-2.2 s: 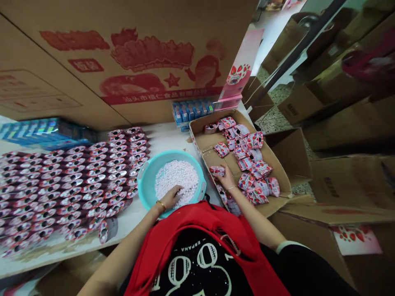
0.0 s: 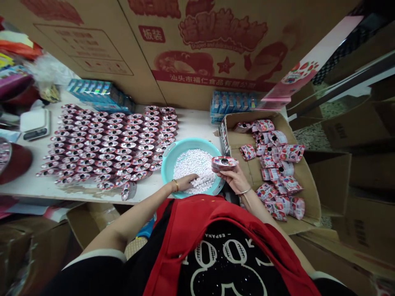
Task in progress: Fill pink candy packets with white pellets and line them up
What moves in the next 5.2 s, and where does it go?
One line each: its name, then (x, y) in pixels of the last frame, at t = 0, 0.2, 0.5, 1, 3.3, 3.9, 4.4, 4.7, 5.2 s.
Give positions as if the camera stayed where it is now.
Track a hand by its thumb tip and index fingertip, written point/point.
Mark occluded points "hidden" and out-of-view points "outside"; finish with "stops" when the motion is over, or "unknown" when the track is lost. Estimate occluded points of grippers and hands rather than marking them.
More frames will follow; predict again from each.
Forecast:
narrow metal scoop: (201, 180) (196, 173) (192, 165) (201, 166) (166, 161) (160, 157) (167, 165) (172, 163) (199, 169)
pink candy packet: (223, 164) (221, 163) (213, 164) (210, 168) hidden hidden hidden hidden hidden
left hand: (191, 185)/(200, 179) (185, 178)/(193, 172) (179, 171)/(188, 165) (192, 171)/(200, 166) (174, 163)/(168, 159) (168, 164)/(163, 159) (169, 170)/(165, 165) (172, 172)/(171, 167) (194, 174)/(197, 172)
right hand: (222, 171)/(225, 160) (218, 171)/(224, 161) (211, 170)/(215, 162) (205, 173)/(209, 166) (217, 173)/(216, 166) (211, 177)/(209, 172) (230, 167)/(227, 163) (239, 185)/(239, 174) (239, 184)/(242, 177)

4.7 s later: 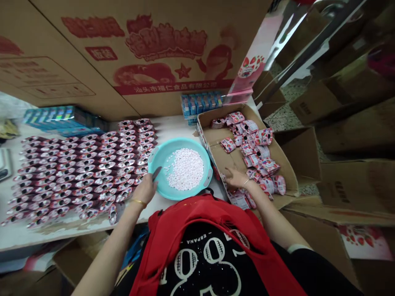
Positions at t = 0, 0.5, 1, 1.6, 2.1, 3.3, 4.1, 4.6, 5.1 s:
narrow metal scoop: (156, 173) (186, 173) (187, 163) (184, 176) (183, 171) (188, 179) (181, 166) (177, 180) (141, 192)
pink candy packet: hidden (227, 175) (238, 160) (201, 159) (193, 170) (198, 160) (191, 167) (179, 185) (135, 201)
left hand: (158, 183)/(156, 178) (182, 179)/(184, 177) (182, 169)/(187, 165) (179, 183)/(182, 176) (174, 176)/(179, 171) (180, 183)/(185, 180) (175, 166)/(177, 166) (174, 188)/(173, 181) (141, 201)/(136, 194)
right hand: (225, 179)/(223, 168) (225, 178)/(228, 171) (231, 161)/(238, 157) (199, 165)/(200, 158) (194, 173)/(189, 166) (197, 164)/(197, 157) (193, 171)/(190, 164) (177, 189)/(174, 178) (228, 144)/(233, 139)

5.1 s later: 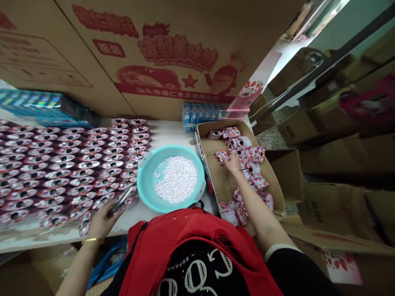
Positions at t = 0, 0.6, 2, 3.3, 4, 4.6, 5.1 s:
narrow metal scoop: (123, 199) (182, 170) (178, 175) (178, 191) (174, 175) (164, 170) (167, 184)
pink candy packet: (115, 209) (128, 205) stops
pink candy packet: (222, 156) (227, 162) (187, 175) (186, 172) (183, 174) (183, 173) (180, 176)
left hand: (123, 209)/(117, 201) (175, 176)/(179, 173) (170, 185)/(173, 178) (169, 195)/(177, 191) (165, 180)/(169, 178) (161, 175)/(162, 173) (173, 187)/(168, 170)
right hand: (222, 156)/(228, 152) (223, 160)/(229, 156) (184, 172)/(186, 171) (192, 167)/(194, 168) (184, 170)/(186, 170) (189, 168)/(189, 171) (184, 171)/(185, 173)

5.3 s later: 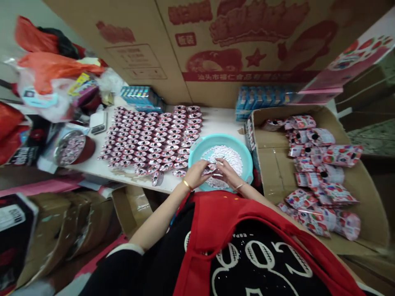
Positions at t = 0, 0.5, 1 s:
pink candy packet: (211, 168) (174, 180) (177, 178)
left hand: (213, 174)/(212, 166) (176, 185)/(176, 178) (170, 204)/(170, 201)
right hand: (216, 163)/(215, 161) (233, 196)/(238, 200) (233, 189)/(229, 193)

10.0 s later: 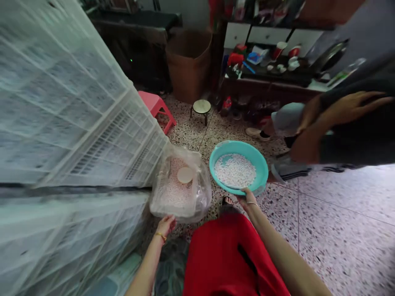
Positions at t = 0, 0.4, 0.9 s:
teal plastic basin: (221, 196) (219, 159) (212, 161)
left hand: (176, 213)/(173, 215) (181, 182)/(177, 181) (183, 181)/(180, 180)

